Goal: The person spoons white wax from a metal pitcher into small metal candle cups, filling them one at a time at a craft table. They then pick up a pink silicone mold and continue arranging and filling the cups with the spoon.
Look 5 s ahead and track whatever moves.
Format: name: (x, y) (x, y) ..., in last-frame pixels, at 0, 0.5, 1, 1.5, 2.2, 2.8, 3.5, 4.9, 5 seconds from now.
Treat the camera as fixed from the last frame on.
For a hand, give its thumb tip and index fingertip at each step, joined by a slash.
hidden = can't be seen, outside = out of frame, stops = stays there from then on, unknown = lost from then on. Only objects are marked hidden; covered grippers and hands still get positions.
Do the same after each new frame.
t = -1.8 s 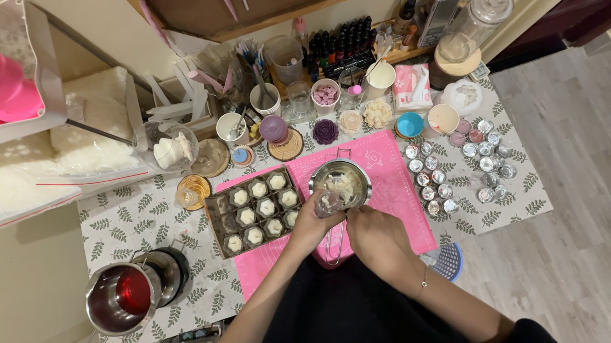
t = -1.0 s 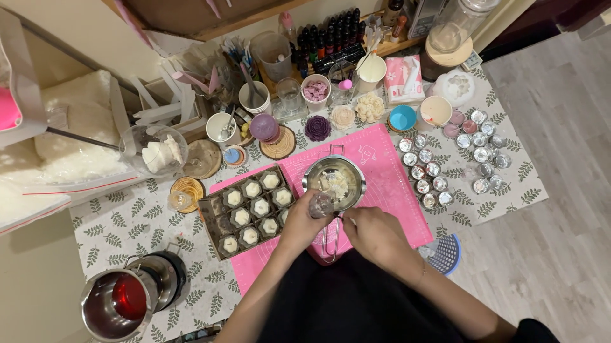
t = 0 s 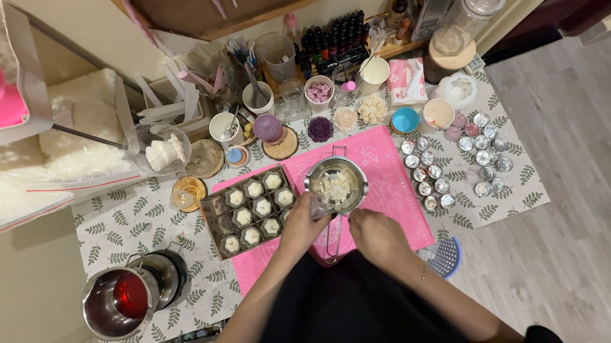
small clear glass cup: (320, 206) (318, 211) (322, 211) (325, 202) (315, 203) (312, 195) (309, 197) (177, 203) (176, 199)
metal spoon: (350, 214) (355, 212) (345, 210) (359, 202) (332, 218) (337, 215) hidden (379, 165) (379, 167)
left hand: (328, 216)/(315, 196) (332, 222)/(324, 206) (337, 224)/(329, 206) (333, 218)/(326, 187) (319, 209)/(308, 192) (316, 202)/(305, 183) (313, 208)/(301, 188) (191, 210)/(147, 221) (200, 219)/(163, 223)
right hand: (353, 222)/(354, 220) (364, 220)/(363, 216) (359, 218)/(356, 212) (376, 214)/(374, 208) (343, 229)/(342, 223) (351, 222)/(349, 214) (357, 220)/(358, 216) (375, 191)/(377, 182) (375, 190)/(379, 185)

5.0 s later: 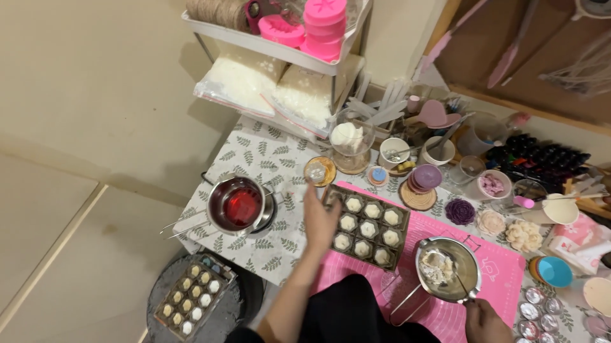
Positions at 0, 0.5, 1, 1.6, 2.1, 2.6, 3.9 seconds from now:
steel melting pot with white wax: (448, 270) (448, 270) (448, 270) (447, 262) (441, 257) (376, 223) (345, 226)
metal spoon: (461, 283) (462, 280) (461, 285) (440, 287) (448, 259) (377, 212) (377, 212)
left hand: (338, 200)/(311, 181) (353, 243)/(348, 229) (367, 261)/(363, 253) (424, 313)/(411, 288) (415, 291)/(400, 293) (363, 270)/(353, 277) (280, 197)/(285, 199)
right hand: (470, 302)/(475, 301) (460, 302)/(469, 290) (476, 308)/(480, 300) (474, 315)/(481, 307) (479, 274)/(487, 270) (441, 257)/(456, 236) (375, 196)/(374, 206)

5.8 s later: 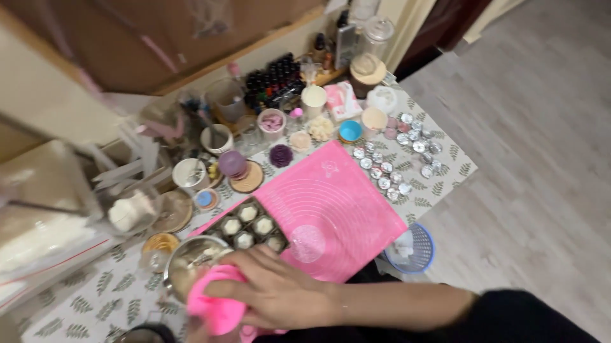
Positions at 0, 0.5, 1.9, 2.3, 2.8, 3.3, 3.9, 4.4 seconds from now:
pink cylindrical silicone mold: (218, 299) (347, 243) (353, 238) (350, 238) (351, 238) (352, 239) stops
small metal candle cup: (404, 148) (404, 148) (417, 153) (423, 158) (425, 148) stops
small metal candle cup: hidden (453, 150) (453, 150) (453, 150) (450, 156) (451, 147) (442, 150) (391, 175)
left hand: (221, 340)/(218, 315) (336, 229)/(337, 227) (339, 227)/(347, 230) (338, 227)/(343, 229) (338, 226)/(345, 231) (339, 227)/(344, 230) (345, 228)/(352, 230) (343, 229)/(352, 234)
right hand: (238, 323)/(215, 292) (421, 227)/(423, 210) (415, 158)/(421, 149) (427, 156)/(428, 156) (422, 176)/(426, 172) (430, 167)/(433, 168) (422, 160)/(422, 164) (438, 164)/(440, 164)

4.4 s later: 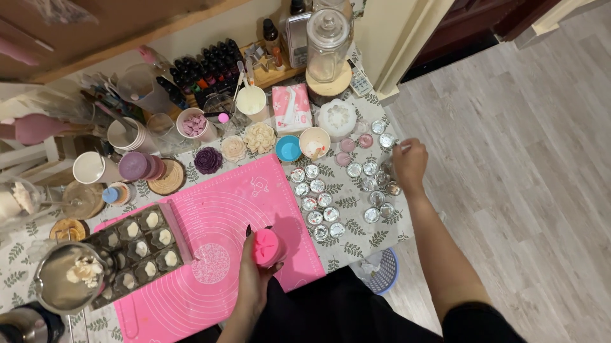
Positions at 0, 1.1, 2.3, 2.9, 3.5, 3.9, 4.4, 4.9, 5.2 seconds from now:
small metal candle cup: (387, 140) (387, 140) (387, 140) (387, 140) (330, 167) stops
pink tealight candle: (343, 159) (345, 160) (335, 157) (383, 147) stops
small metal candle cup: (354, 170) (354, 170) (354, 170) (354, 170) (354, 172) (354, 173) (338, 182) stops
left hand: (251, 235)/(269, 236) (242, 243)/(258, 241) (251, 239)/(268, 242) (245, 239)/(262, 240) (239, 239)/(257, 240) (239, 241)/(254, 239) (241, 241)/(260, 241) (241, 240)/(258, 241) (245, 240)/(261, 236)
right hand: (396, 146)/(401, 145) (346, 164)/(350, 159) (338, 164)/(344, 160) (392, 151)/(396, 152) (328, 178)/(334, 157) (347, 182)/(358, 155) (336, 193)/(344, 175) (364, 193)/(382, 178) (362, 193)/(380, 178)

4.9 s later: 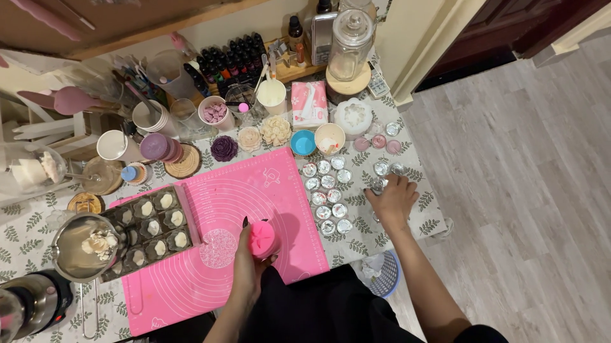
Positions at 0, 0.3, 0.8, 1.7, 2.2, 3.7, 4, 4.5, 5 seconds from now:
small metal candle cup: (378, 184) (378, 183) (348, 193) (349, 191) (358, 161) stops
small metal candle cup: (382, 168) (382, 168) (382, 168) (382, 168) hidden (371, 157) (379, 164) (375, 160) (375, 160)
right hand: (369, 193)/(388, 179) (368, 193)/(387, 179) (346, 204)/(354, 187) (355, 197)/(356, 193) (365, 165)/(368, 157) (362, 166)/(377, 155) (372, 172)/(389, 164) (383, 179)/(394, 169) (372, 186)/(382, 177)

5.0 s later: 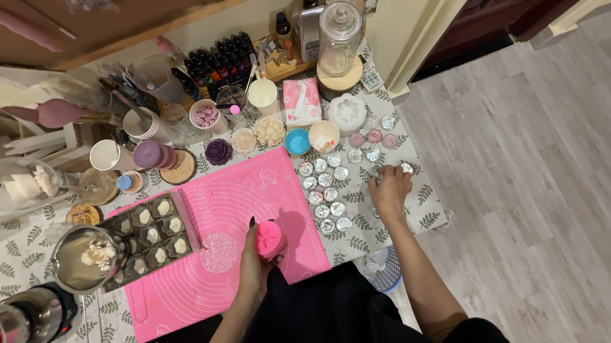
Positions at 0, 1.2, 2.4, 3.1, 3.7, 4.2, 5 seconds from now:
small metal candle cup: (378, 174) (345, 187) stops
small metal candle cup: hidden hidden (379, 211) (356, 218) stops
small metal candle cup: (394, 206) (394, 206) hidden (396, 207) (358, 174) stops
right hand: (370, 181)/(380, 171) (354, 183)/(352, 171) (381, 211)/(382, 202) (399, 204)/(408, 196) (364, 172)/(367, 170) (364, 162)/(363, 157) (359, 159)/(362, 159)

